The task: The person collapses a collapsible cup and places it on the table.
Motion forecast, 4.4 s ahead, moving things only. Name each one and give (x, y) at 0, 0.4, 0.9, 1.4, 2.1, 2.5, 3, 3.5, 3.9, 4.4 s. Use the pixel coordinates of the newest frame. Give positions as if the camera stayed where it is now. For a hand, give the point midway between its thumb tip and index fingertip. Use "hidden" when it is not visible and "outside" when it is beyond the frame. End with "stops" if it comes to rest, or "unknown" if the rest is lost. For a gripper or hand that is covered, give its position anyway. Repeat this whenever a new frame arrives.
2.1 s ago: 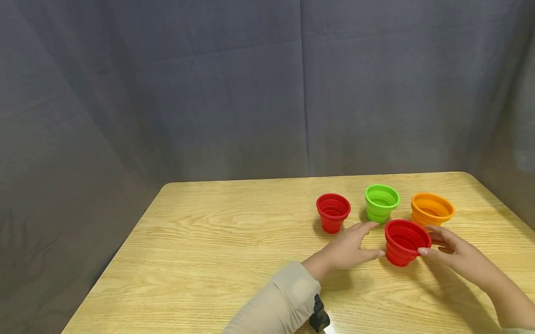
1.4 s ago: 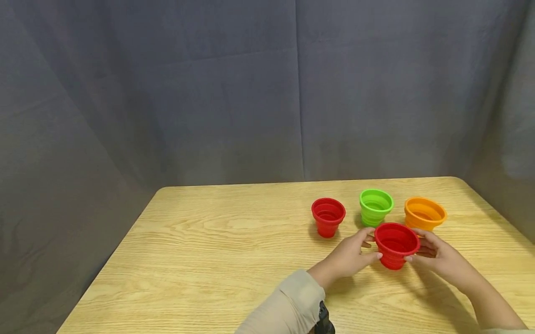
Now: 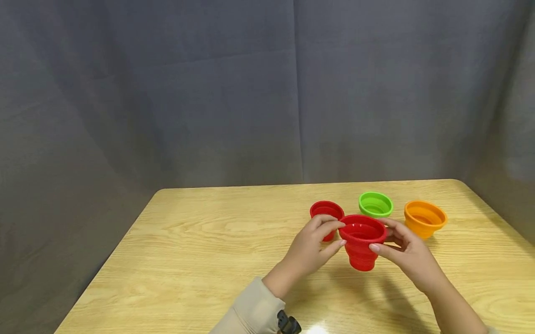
red collapsible cup: (363, 241) (347, 245) (336, 245) (332, 259) (322, 266) (318, 269) (316, 260) (315, 246) (313, 239) (313, 234)
left hand: (342, 230) (329, 234) (316, 231) (312, 236) (308, 245) (308, 244) (306, 241) (305, 230) stops
right hand: (368, 229) (353, 231) (344, 228) (341, 238) (334, 246) (329, 251) (325, 247) (323, 235) (320, 234) (320, 223)

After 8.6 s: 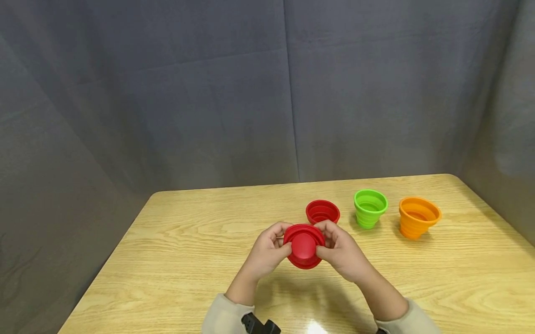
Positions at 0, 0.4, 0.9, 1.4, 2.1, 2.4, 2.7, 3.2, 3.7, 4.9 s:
red collapsible cup: (304, 246) (303, 247) (304, 248) (305, 250) (304, 248) (304, 247) (304, 248) (306, 244) (304, 245) (286, 244)
left hand: (296, 234) (295, 235) (294, 237) (295, 240) (294, 240) (295, 240) (297, 241) (295, 237) (296, 239) (285, 237)
right hand: (311, 237) (310, 237) (312, 238) (314, 242) (314, 240) (314, 242) (313, 240) (314, 237) (312, 238) (321, 233)

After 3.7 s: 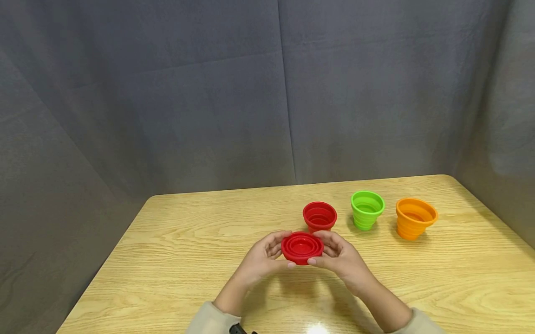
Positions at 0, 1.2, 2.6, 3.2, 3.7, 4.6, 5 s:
red collapsible cup: (302, 248) (284, 247) (253, 253) (250, 256) stops
red collapsible cup: (319, 218) (319, 218) (319, 218) (320, 221) (320, 222) (321, 222) (317, 230)
left hand: (293, 241) (282, 239) (253, 246) (251, 250) (250, 252) (248, 243) (257, 238)
right hand: (309, 241) (318, 235) (329, 216) (323, 212) (322, 213) (323, 211) (319, 216)

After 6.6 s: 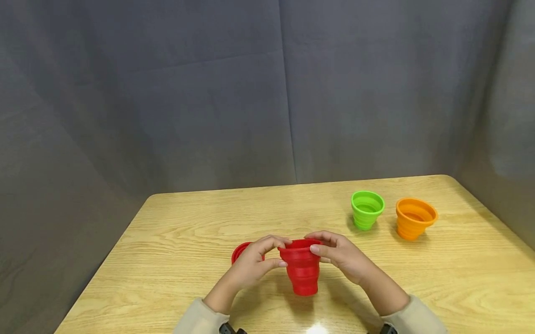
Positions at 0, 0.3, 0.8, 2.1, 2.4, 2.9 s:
red collapsible cup: (303, 266) (304, 271) (304, 271) (302, 246) (301, 244) (305, 241)
left hand: (288, 253) (289, 255) (289, 256) (293, 236) stops
right hand: (307, 238) (307, 242) (309, 249) (308, 235) (307, 231) (309, 227)

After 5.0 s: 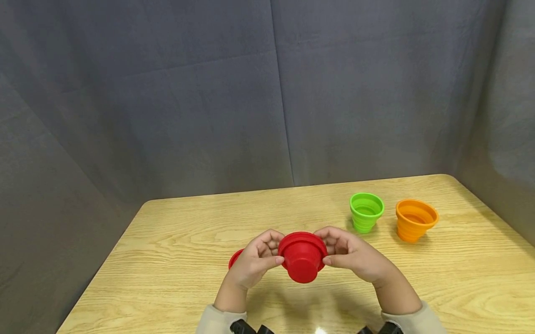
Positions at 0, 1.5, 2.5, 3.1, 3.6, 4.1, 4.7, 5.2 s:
red collapsible cup: (303, 256) (302, 264) (304, 260) (304, 263) (305, 263) (305, 262) (307, 263) (311, 264)
left hand: (286, 246) (297, 252) (295, 249) (295, 253) (297, 255) (297, 252) (296, 254) (300, 254)
right hand: (314, 245) (310, 257) (311, 255) (311, 260) (312, 258) (312, 254) (314, 254) (318, 253)

